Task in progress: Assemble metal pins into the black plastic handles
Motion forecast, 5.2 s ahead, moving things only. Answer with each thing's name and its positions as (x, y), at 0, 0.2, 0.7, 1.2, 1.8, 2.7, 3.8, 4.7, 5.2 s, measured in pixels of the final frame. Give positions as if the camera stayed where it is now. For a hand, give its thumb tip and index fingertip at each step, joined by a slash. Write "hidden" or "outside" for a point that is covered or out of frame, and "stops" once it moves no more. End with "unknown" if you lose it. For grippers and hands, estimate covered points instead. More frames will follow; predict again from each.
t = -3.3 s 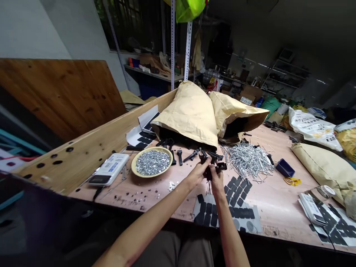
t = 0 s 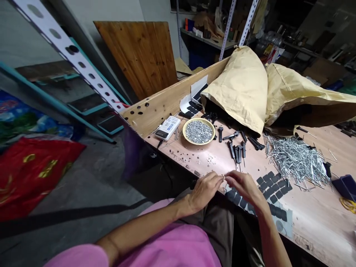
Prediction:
black plastic handle with metal pin: (220, 179) (206, 172) (209, 166) (218, 170) (224, 172) (229, 176) (234, 178) (237, 186) (237, 188)
left hand: (222, 180)/(226, 181) (212, 169)/(214, 173) (212, 165)/(214, 163) (222, 170)/(224, 168) (226, 174)/(227, 171) (222, 179)/(231, 177) (232, 182)/(236, 179) (232, 188)/(238, 190) (233, 190)/(239, 190)
right hand: (226, 175)/(223, 175) (221, 158)/(218, 156) (218, 158)/(219, 159) (225, 166)/(230, 166) (230, 174)/(227, 170) (233, 177)/(230, 176) (238, 179)/(235, 177) (237, 185)/(236, 190) (244, 184)/(237, 195)

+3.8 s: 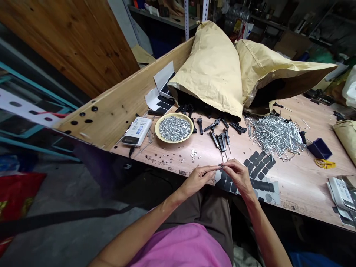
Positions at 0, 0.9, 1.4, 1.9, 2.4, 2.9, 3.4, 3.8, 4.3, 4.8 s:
black plastic handle with metal pin: (219, 167) (223, 173) (224, 175) (225, 176) (222, 198) (226, 206) (237, 206) (238, 207) (236, 206) (234, 207)
left hand: (217, 172)/(222, 167) (219, 177)/(225, 177) (220, 178)/(227, 177) (226, 179)/(229, 178) (235, 182)/(233, 181) (229, 195)/(230, 196) (213, 173)/(217, 168) (203, 163)/(207, 159) stops
right hand: (223, 167)/(220, 165) (224, 173)/(224, 178) (229, 170)/(226, 181) (227, 168)/(229, 175) (229, 192)/(224, 186) (224, 197)/(216, 197) (238, 206)/(234, 212) (236, 204)/(232, 211) (232, 203)/(229, 208) (228, 201)/(226, 206)

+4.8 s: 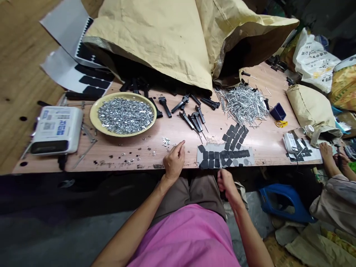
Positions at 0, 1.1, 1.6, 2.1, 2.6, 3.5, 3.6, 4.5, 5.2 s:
black plastic handle with metal pin: (221, 177) (233, 190) hidden hidden hidden hidden hidden hidden hidden
black plastic handle with metal pin: hidden (193, 121) (167, 118) (177, 148) (183, 147) (214, 157) (215, 161) (214, 159) (214, 156)
left hand: (182, 147)/(185, 141) (202, 136)/(202, 140) (176, 112)/(177, 111) (182, 143)/(185, 145) (187, 146)/(190, 146) (218, 162)/(216, 161) (219, 164)/(217, 165) (217, 160)/(218, 160) (219, 157)/(219, 160)
right hand: (214, 174)/(213, 179) (231, 184)/(230, 184) (182, 145)/(175, 142) (182, 137)/(185, 136) (189, 144)/(192, 142) (221, 158)/(216, 157) (223, 163)/(217, 160) (219, 160)/(212, 157) (219, 156)/(212, 154)

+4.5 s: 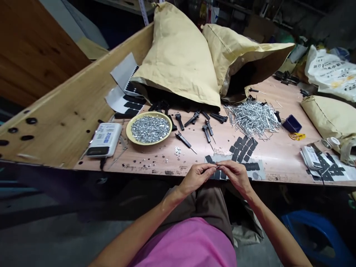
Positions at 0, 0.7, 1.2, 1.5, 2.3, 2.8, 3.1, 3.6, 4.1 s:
left hand: (218, 168)/(221, 169) (219, 165)/(221, 170) (213, 162)/(217, 163) (210, 165)/(215, 163) (219, 165)/(220, 171) (218, 166)/(223, 166) (219, 166)/(224, 168) (221, 170)/(223, 175) (219, 171)/(223, 174)
right hand: (220, 168)/(213, 165) (220, 164)/(214, 163) (217, 161)/(215, 159) (217, 163)/(214, 161) (221, 166)/(215, 164) (222, 165)/(218, 164) (221, 165)/(218, 165) (222, 169)/(218, 169) (223, 171)/(219, 172)

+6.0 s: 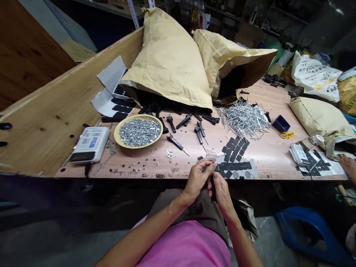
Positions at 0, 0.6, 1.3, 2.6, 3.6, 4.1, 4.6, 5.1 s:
black plastic handle with metal pin: (212, 184) (215, 188) (217, 192) hidden hidden hidden hidden hidden
black plastic handle with metal pin: (175, 142) (175, 142) (175, 142) (156, 147) (174, 160) (181, 163) (184, 166) (189, 157)

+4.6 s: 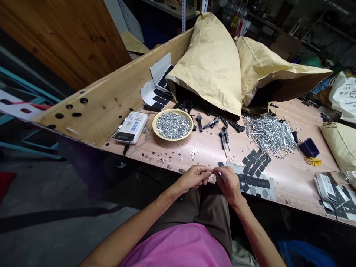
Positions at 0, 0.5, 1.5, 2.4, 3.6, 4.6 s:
black plastic handle with metal pin: (211, 172) (219, 165) (225, 171) (231, 174) hidden (248, 234)
left hand: (215, 173)/(216, 175) (220, 166)/(223, 167) (225, 173)/(223, 176) (233, 168)/(230, 169) (205, 162)/(207, 157) (225, 153)/(226, 156)
right hand: (217, 173)/(212, 171) (222, 167)/(219, 166) (226, 171)/(224, 172) (232, 175)/(228, 179) unknown

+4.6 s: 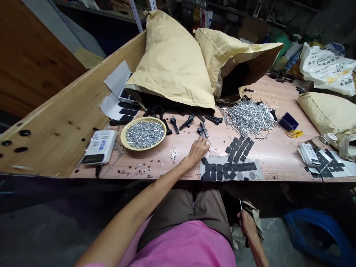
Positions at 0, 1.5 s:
black plastic handle with metal pin: (201, 134) (170, 158)
left hand: (207, 146)/(208, 149) (176, 158)/(182, 153)
right hand: (241, 207)/(238, 215) (181, 151)/(184, 148)

